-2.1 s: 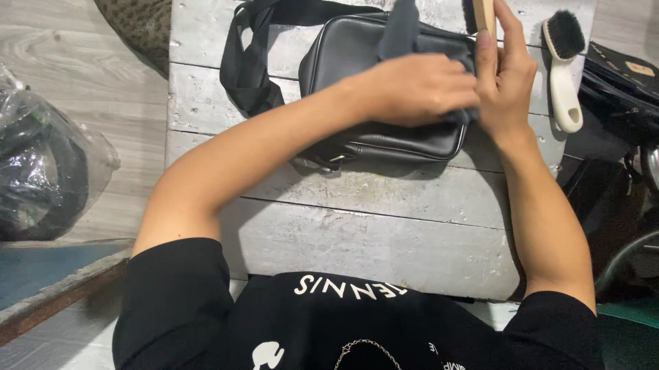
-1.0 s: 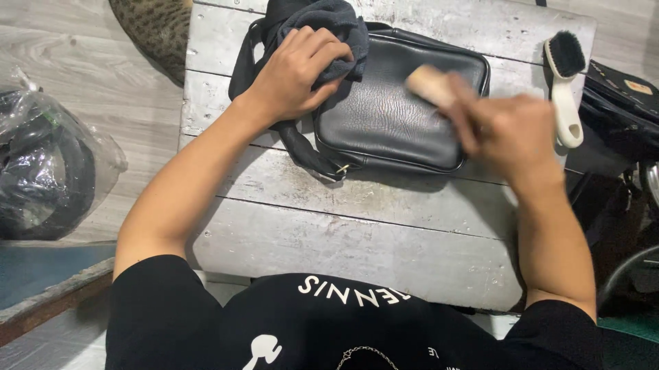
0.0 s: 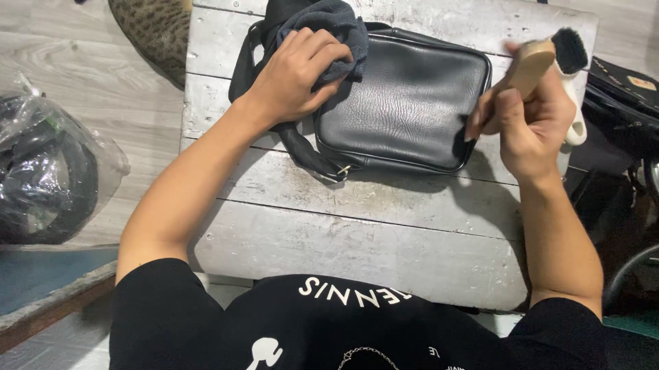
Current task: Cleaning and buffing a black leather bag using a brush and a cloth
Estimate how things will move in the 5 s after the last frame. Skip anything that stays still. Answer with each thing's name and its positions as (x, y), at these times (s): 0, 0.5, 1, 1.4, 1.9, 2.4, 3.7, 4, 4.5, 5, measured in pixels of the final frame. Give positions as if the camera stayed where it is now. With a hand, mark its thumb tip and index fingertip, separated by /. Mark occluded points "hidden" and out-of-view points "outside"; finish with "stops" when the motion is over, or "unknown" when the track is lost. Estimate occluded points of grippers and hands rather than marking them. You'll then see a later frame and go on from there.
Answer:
wooden-handled brush: (523, 77) (518, 99) (442, 101) (427, 123) (439, 82) (422, 96) (424, 98) (420, 98) (401, 143) (457, 51)
dark grey cloth: (329, 36) (329, 35) (329, 37) (328, 36) (328, 36) (329, 35) (317, 31) (316, 29) (318, 31) (344, 44)
left hand: (339, 81)/(345, 59) (337, 82)/(345, 58) (340, 79)/(345, 60) (339, 80)/(347, 59) (339, 81)/(346, 59) (341, 79)/(346, 59) (347, 57)/(339, 48) (346, 58)/(337, 49) (346, 59)/(338, 48) (386, 99)/(380, 103)
right hand: (503, 90)/(521, 43) (479, 129)/(549, 49) (463, 118)/(448, 115) (450, 124)/(439, 117) (454, 119)/(437, 112) (448, 122)/(434, 106) (434, 113)/(442, 118) (434, 116)/(425, 99) (433, 140)/(425, 119) (460, 80)/(472, 58)

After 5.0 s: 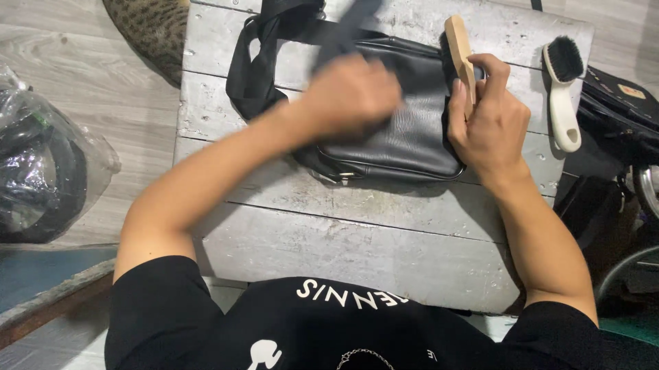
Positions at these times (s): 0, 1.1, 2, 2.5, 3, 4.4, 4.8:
black leather shoulder bag: (393, 109) (401, 108) (393, 122) (389, 126) (392, 130) (390, 140) (389, 142)
wooden-handled brush: (460, 57) (399, 177) (415, 103) (452, 65) (386, 142) (413, 98) (460, 61)
dark grey cloth: (348, 46) (323, 23) (303, 19) (308, 45) (305, 23) (318, 35) (322, 39)
left hand: (388, 102)/(382, 106) (361, 51)/(353, 36) (359, 51)/(349, 40) (373, 106)/(371, 105) (357, 72)/(354, 57) (363, 71)/(359, 68) (356, 80)/(354, 88)
right hand: (462, 85)/(475, 64) (425, 167)/(412, 147) (424, 141)/(412, 125) (456, 87)/(464, 59) (423, 141)/(422, 149) (435, 124)/(440, 128) (461, 86)/(462, 65)

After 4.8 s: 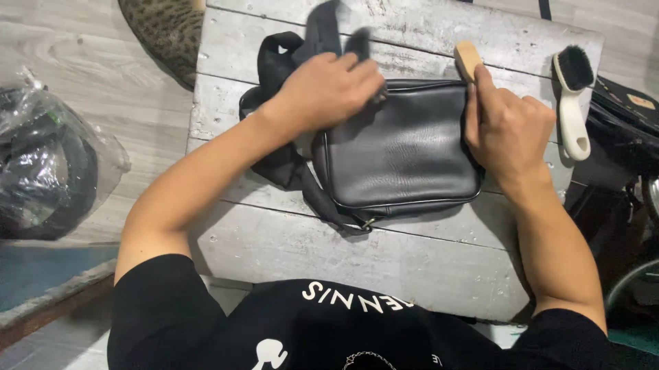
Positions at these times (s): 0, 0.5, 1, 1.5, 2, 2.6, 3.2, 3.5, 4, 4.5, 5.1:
black leather shoulder bag: (397, 146) (401, 146) (403, 151) (404, 151) (428, 113) (425, 114) (429, 113) (428, 113) (425, 115) (431, 112) (426, 125)
wooden-handled brush: (471, 67) (387, 156) (444, 75) (455, 64) (406, 99) (471, 43) (400, 125) (426, 75) (472, 42) (398, 109) (479, 39)
dark grey cloth: (335, 43) (330, 44) (317, 46) (286, 61) (312, 24) (385, 30) (354, 20) (355, 18) (380, 41) (375, 30) (372, 72)
left hand: (367, 84)/(364, 92) (359, 92)/(361, 82) (361, 87)/(360, 83) (359, 126)/(314, 115) (373, 56)/(348, 68) (426, 102)/(405, 97) (364, 39)/(350, 31) (362, 37)/(349, 31) (384, 54)/(367, 41) (369, 36)/(384, 26) (394, 138)/(389, 132)
right hand: (471, 92)/(473, 70) (414, 163)/(399, 149) (453, 98)/(458, 75) (462, 88)/(471, 63) (421, 127)/(410, 104) (475, 70)/(487, 41) (432, 126)/(417, 116) (440, 104)/(436, 98) (476, 67)/(488, 39) (417, 123)/(404, 101) (489, 65)/(494, 41)

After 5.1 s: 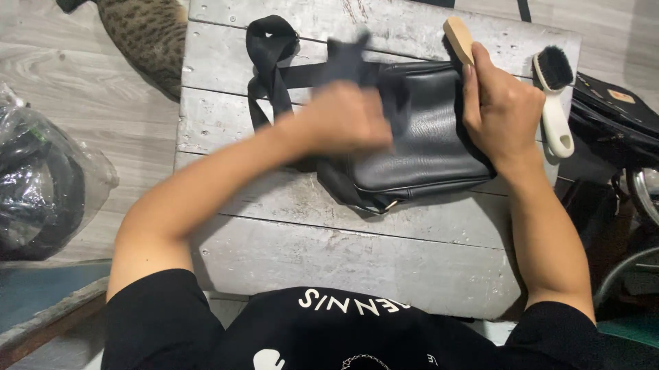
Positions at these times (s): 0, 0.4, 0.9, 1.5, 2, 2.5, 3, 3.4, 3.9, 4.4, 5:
black leather shoulder bag: (414, 131) (419, 127) (418, 128) (405, 128) (395, 142) (409, 125) (405, 126) (408, 125) (403, 120) stops
wooden-handled brush: (460, 45) (396, 140) (410, 122) (462, 56) (440, 68) (421, 86) (429, 69) (467, 47) (458, 49) (382, 131) (395, 127)
dark grey cloth: (358, 80) (336, 33) (338, 31) (309, 29) (288, 60) (280, 136) (279, 148) (397, 87) (333, 98) (334, 81) (333, 81)
left hand: (383, 144)/(378, 138) (373, 77)/(346, 76) (370, 80)/(344, 80) (362, 58)/(338, 67) (356, 101)/(318, 107) (355, 131)/(319, 135) (357, 123)/(328, 123) (408, 139)/(416, 103) (383, 150)/(374, 119) (357, 96)/(339, 69) (361, 105)/(341, 69)
right hand: (472, 69)/(475, 47) (431, 137)/(422, 136) (438, 131)/(427, 112) (471, 80)/(474, 57) (455, 98)/(453, 75) (438, 110)/(431, 85) (439, 103)/(430, 76) (478, 75)/(482, 47) (464, 86)/(467, 52) (424, 138)/(404, 113) (431, 140)/(407, 121)

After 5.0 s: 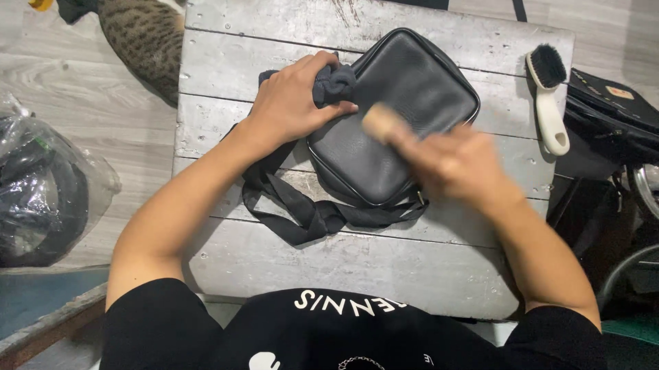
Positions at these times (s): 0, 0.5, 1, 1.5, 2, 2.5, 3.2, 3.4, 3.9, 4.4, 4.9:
black leather shoulder bag: (393, 118) (395, 119) (378, 106) (377, 101) (375, 101) (379, 103) (392, 126) (396, 124) (394, 124) (398, 123) (401, 123)
wooden-handled brush: (389, 128) (407, 119) (444, 75) (386, 151) (439, 78) (446, 60) (433, 61) (370, 125) (413, 65) (365, 136) (352, 168)
dark grey cloth: (327, 84) (324, 85) (314, 77) (311, 74) (307, 73) (308, 73) (325, 90) (325, 87) (322, 80) stops
left hand: (356, 108)/(335, 72) (342, 100)/(337, 76) (312, 96)/(326, 62) (306, 94)/(321, 58) (311, 90)/(320, 56) (311, 91)/(324, 60) (332, 107)/(349, 81) (334, 106)/(350, 79) (337, 102)/(342, 78) (343, 102)/(342, 78) (344, 105)/(342, 78)
right hand: (426, 140)/(400, 122) (436, 137)/(407, 122) (451, 109)/(439, 86) (414, 156)/(398, 145) (462, 114)/(442, 99) (454, 98)/(444, 72) (447, 100)/(433, 70) (396, 143)/(374, 125) (430, 107)/(409, 77) (397, 155)/(377, 131) (395, 170)/(368, 154)

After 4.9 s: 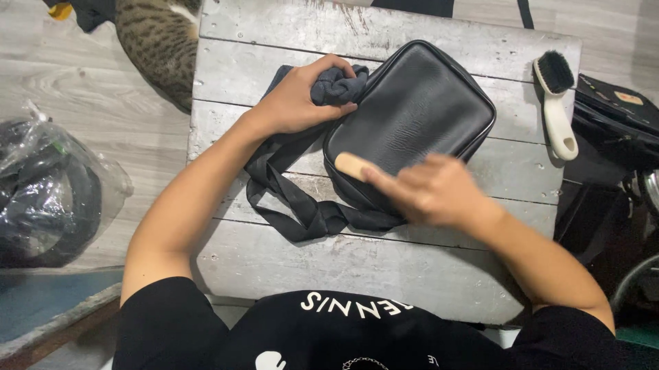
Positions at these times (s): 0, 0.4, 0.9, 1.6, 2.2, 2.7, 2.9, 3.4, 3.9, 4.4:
black leather shoulder bag: (409, 126) (409, 122) (382, 111) (380, 112) (380, 113) (381, 112) (379, 111) (379, 113) stops
wooden-handled brush: (360, 171) (362, 177) (371, 157) (380, 148) (387, 167) (436, 111) (368, 173) (356, 183) (439, 72) (423, 56)
dark grey cloth: (333, 86) (335, 90) (318, 72) (316, 73) (315, 72) (315, 71) (314, 70) (314, 71) (318, 77) (321, 79)
left hand: (353, 109)/(351, 83) (342, 118)/(354, 83) (326, 98)/(332, 60) (321, 99)/(330, 60) (321, 94)/(328, 59) (320, 93)/(328, 59) (319, 91)/(327, 58) (320, 93)/(327, 58) (326, 100)/(334, 68) (323, 100)/(337, 70)
right hand: (403, 173)/(376, 157) (402, 188)/(370, 172) (409, 164)/(386, 149) (406, 165)/(390, 143) (429, 193)/(396, 165) (439, 154)/(422, 110) (421, 193)/(374, 160) (412, 200)/(366, 169) (453, 112)/(432, 80) (437, 92)/(426, 54)

